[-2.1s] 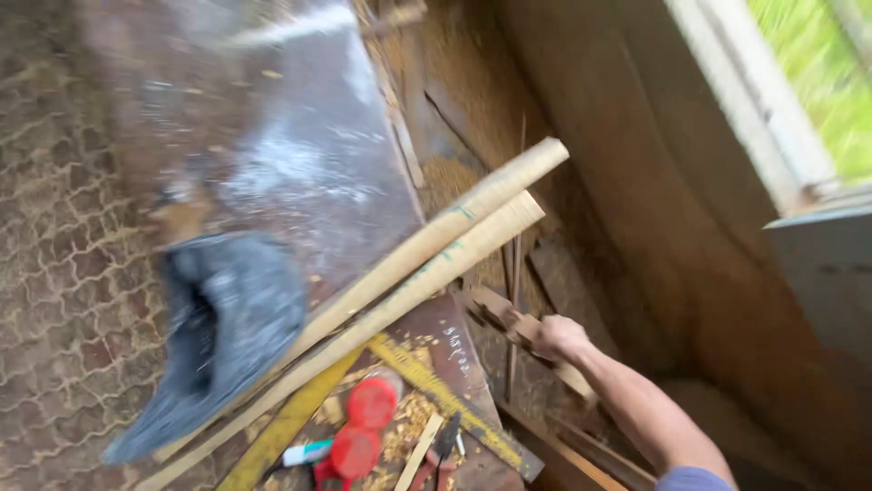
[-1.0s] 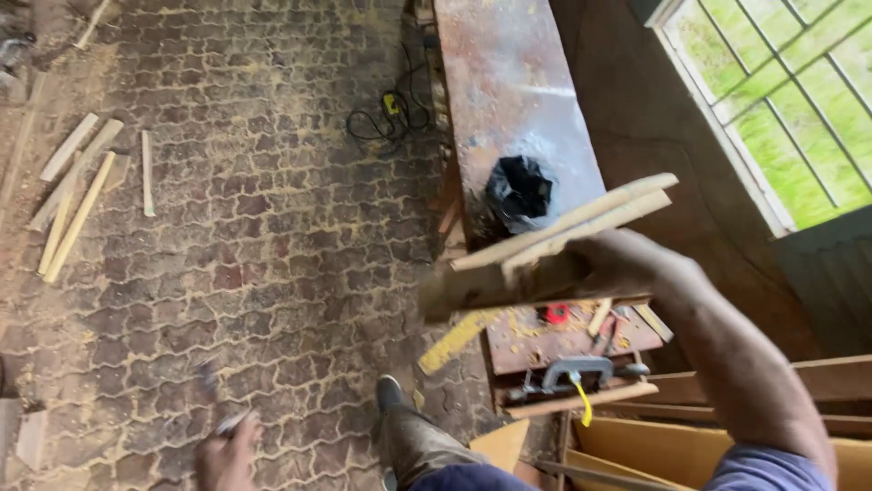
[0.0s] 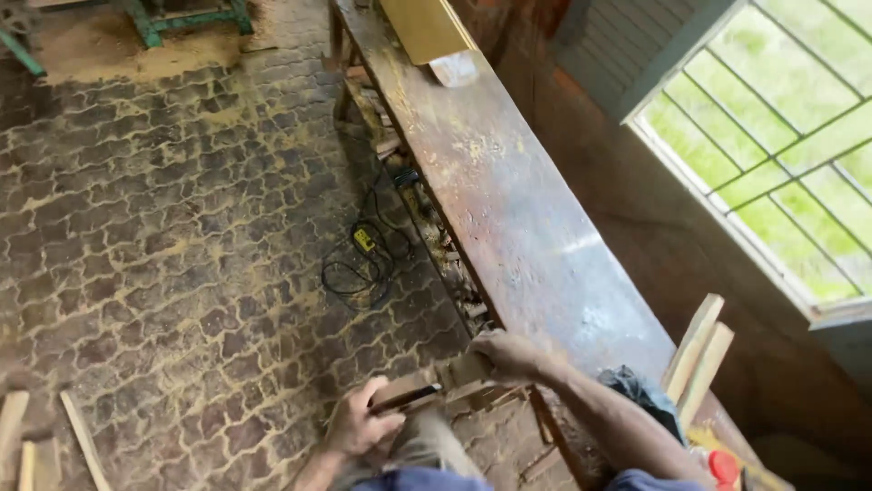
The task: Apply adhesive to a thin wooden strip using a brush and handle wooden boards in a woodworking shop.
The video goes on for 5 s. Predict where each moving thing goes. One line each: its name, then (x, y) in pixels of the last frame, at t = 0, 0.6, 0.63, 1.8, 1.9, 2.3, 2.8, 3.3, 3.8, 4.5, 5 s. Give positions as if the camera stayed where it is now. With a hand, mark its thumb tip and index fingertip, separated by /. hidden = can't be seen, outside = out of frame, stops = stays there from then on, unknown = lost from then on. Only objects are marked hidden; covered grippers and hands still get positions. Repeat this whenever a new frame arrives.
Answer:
brown wooden holding jig: (439, 382) (426, 165) (425, 153) (416, 89) (418, 88) (416, 91) (438, 103) (436, 95) (436, 104) (436, 89) (438, 99)
yellow board with grooved edge: (425, 25) (425, 25) (425, 25) (449, 9) (451, 9) (465, 27) (478, 22) (472, 50) (478, 57) (476, 65) (477, 75)
long flat metal glue spreader: (395, 401) (400, 157) (400, 147) (406, 87) (410, 87) (420, 84) (442, 99) (408, 83) (428, 91) (411, 74) (432, 86)
left hand: (404, 415)/(390, 383) (403, 163)/(393, 151) (400, 152)/(390, 141) (404, 91)/(389, 79) (406, 91)/(391, 79) (422, 89)/(408, 77) (443, 100)/(432, 85) (429, 90)/(420, 93) (445, 98)/(437, 90) (437, 82)/(432, 80) (439, 95)/(429, 85)
right hand: (485, 370)/(474, 354) (461, 163)/(456, 138) (459, 153)/(455, 125) outside outside (504, 17)/(505, 6) (519, 2)/outside (524, 41)/(532, 23) (525, 39)/(532, 29) (527, 38)/(533, 29) (528, 46)/(529, 39)

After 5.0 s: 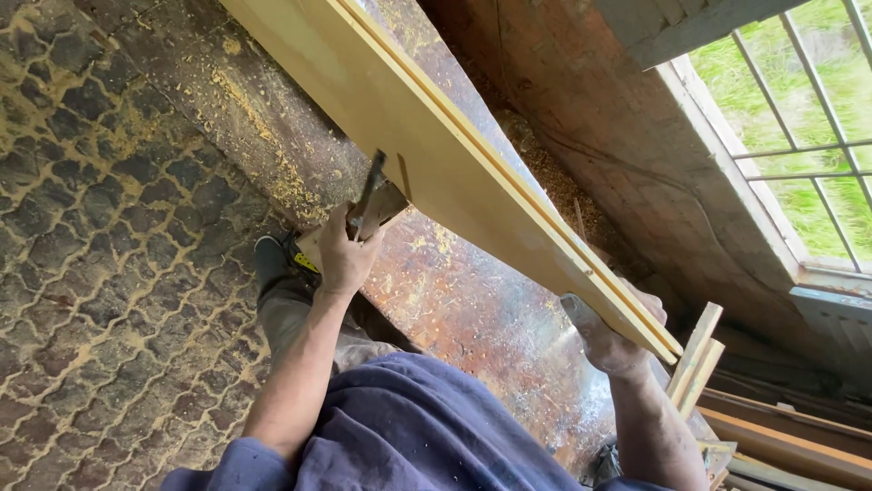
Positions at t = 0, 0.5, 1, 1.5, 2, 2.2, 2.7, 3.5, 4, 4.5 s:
brown wooden holding jig: (376, 211) (383, 207) (425, 189) (417, 191) (408, 188) (404, 198) stops
yellow board with grooved edge: (436, 150) (434, 148) (356, 161) (388, 176) (376, 166) (336, 121) stops
rectangular glue mixing board: hidden hidden (321, 15) (321, 15) (321, 15) (321, 15) (321, 15) (325, 5) (551, 7) (805, 245)
long flat metal glue spreader: (362, 207) (345, 219) (345, 226) (354, 220) (312, 234) (269, 280) (213, 262) (169, 286) outside (284, 196)
left hand: (380, 223)/(355, 208) (384, 225)/(366, 213) (384, 249)/(370, 231) (388, 228)/(376, 219) (356, 241)/(345, 245) (293, 270)/(286, 277) (247, 266)/(241, 280) (185, 298)/(190, 313) (131, 24)/(121, 41) (271, 219)/(248, 223)
right hand: (563, 292)/(567, 287) (569, 300)/(577, 284) (533, 331)/(539, 310) (548, 311)/(557, 288) (524, 311)/(529, 293) (533, 318)/(526, 287) (503, 158)/(503, 140) (413, 80)/(416, 88) (598, 131)/(585, 139) (701, 371)/(717, 373)

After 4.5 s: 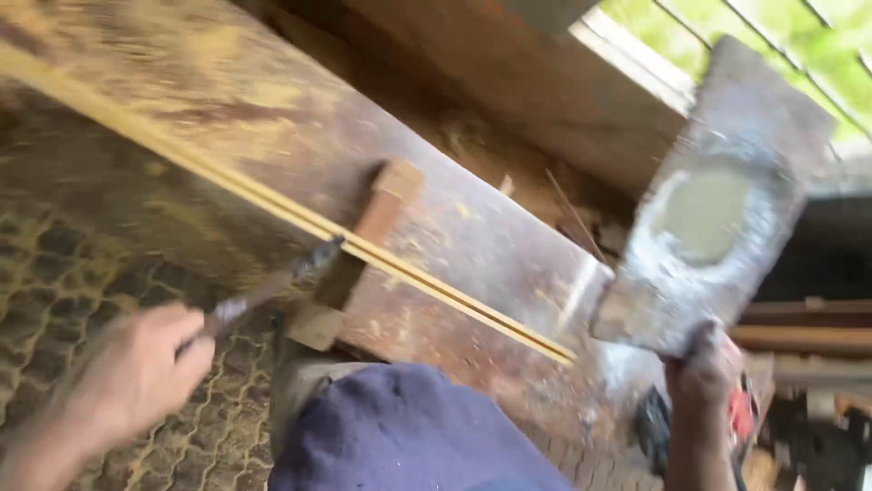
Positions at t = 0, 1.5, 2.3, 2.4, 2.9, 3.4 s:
rectangular glue mixing board: (708, 211) (526, 312) (700, 385) (700, 384) (661, 331) (605, 297)
long flat metal glue spreader: (225, 314) (467, 306) (572, 417) (573, 434) (528, 389) (448, 370)
left hand: (217, 340)/(198, 350) (471, 315)/(448, 332) (579, 416)/(536, 444) (588, 426)/(549, 467) (529, 414)/(519, 416) (466, 371)/(454, 389)
right hand: (676, 338)/(694, 335) (538, 363)/(536, 364) (691, 449)/(678, 436) (695, 443)/(678, 427) (665, 377)/(644, 371) (625, 342)/(608, 343)

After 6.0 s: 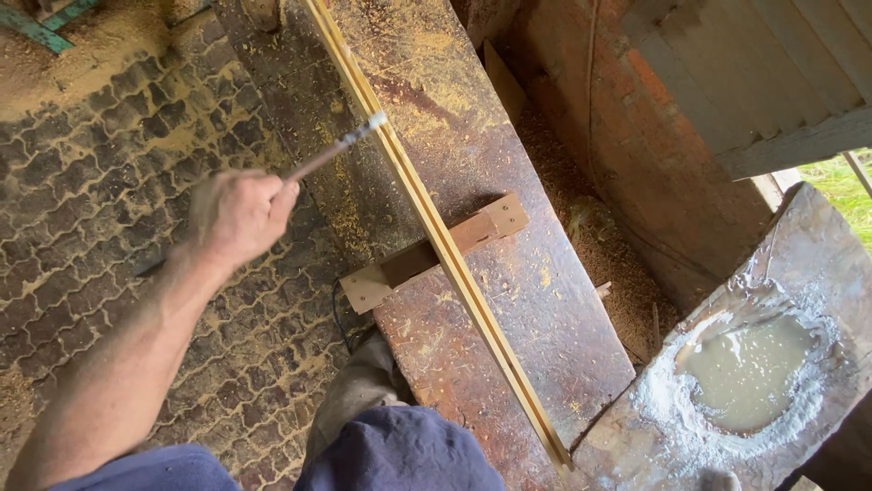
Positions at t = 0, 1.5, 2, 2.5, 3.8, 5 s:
rectangular glue mixing board: hidden hidden hidden (736, 407) (639, 487) (619, 471)
long flat metal glue spreader: (272, 190) (280, 224) (293, 229) (304, 245) (509, 445) outside
left hand: (293, 185)/(272, 211) (303, 223)/(287, 245) (306, 230)/(291, 235) (326, 247)/(303, 264) (530, 475)/(485, 462) outside

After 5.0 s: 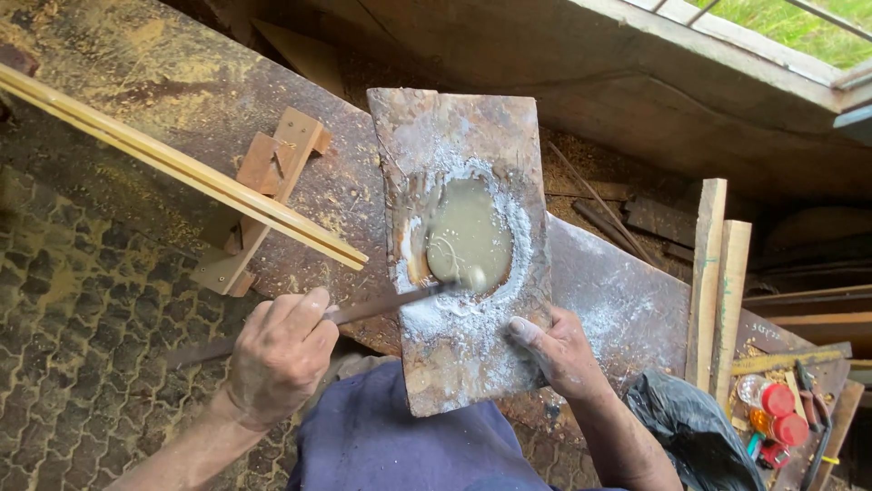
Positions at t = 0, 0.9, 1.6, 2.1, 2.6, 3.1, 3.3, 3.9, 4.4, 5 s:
rectangular glue mixing board: (465, 248) (445, 257) (431, 254) (432, 252) (434, 248) (434, 245) (437, 243) (437, 241) (445, 246) (457, 259)
long flat metal glue spreader: (327, 319) (269, 349) (273, 359) (250, 346) (200, 333) (215, 334) (160, 304) (234, 335) (306, 356) (356, 380)
left hand: (332, 321)/(322, 331) (281, 355)/(271, 368) (284, 372)/(276, 384) (263, 357)/(251, 377) (218, 328)/(206, 355) (221, 337)/(214, 357) (174, 306)/(166, 330) (239, 336)/(226, 344) (301, 370)/(297, 375) (363, 397)/(341, 402)
right hand: (517, 325)/(508, 329) (490, 325)/(486, 331) (476, 319)/(475, 330) (473, 318)/(476, 332) (477, 315)/(475, 323) (476, 312)/(473, 318) (479, 312)/(477, 317) (479, 312)/(478, 317) (486, 325)/(482, 327) (496, 341)/(491, 349)

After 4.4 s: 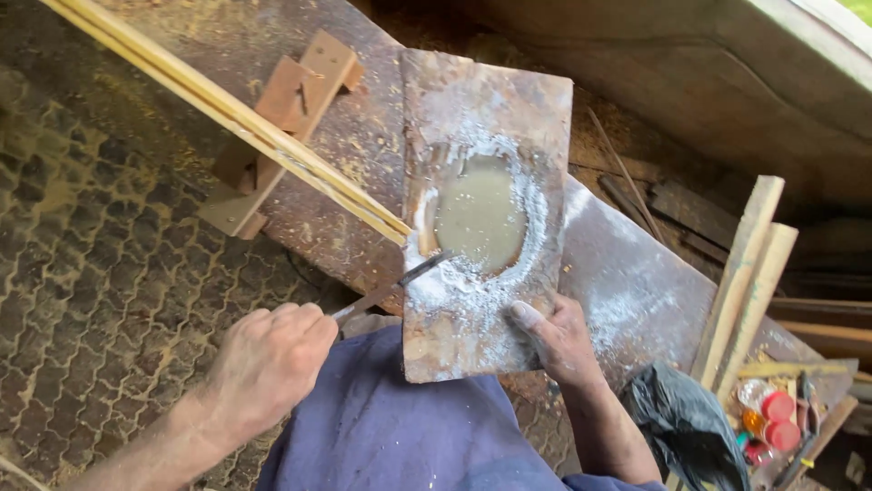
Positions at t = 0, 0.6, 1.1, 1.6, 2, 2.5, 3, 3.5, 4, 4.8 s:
rectangular glue mixing board: (482, 215) (496, 233) (489, 212) (473, 205) (480, 197) (486, 192) (484, 191) (484, 195) (484, 195) (486, 187)
long flat metal glue spreader: (327, 322) (376, 351) (310, 339) (155, 234) (158, 257) (98, 197) (187, 233) (186, 235) (172, 248) (113, 182)
left hand: (320, 336)/(316, 342) (383, 369)/(358, 372) (321, 350)/(320, 368) (176, 226)/(163, 253) (176, 254)/(166, 282) (115, 203)/(106, 215) (192, 242)/(178, 270) (201, 247)/(188, 279) (179, 245)/(181, 261) (128, 198)/(125, 214)
right hand: (517, 308)/(510, 307) (527, 326)/(518, 332) (523, 307)/(514, 305) (511, 286)/(506, 294) (514, 281)/(509, 283) (516, 275)/(512, 278) (513, 272)/(509, 273) (513, 276)/(510, 274) (515, 273)/(510, 269) (514, 265)/(509, 260)

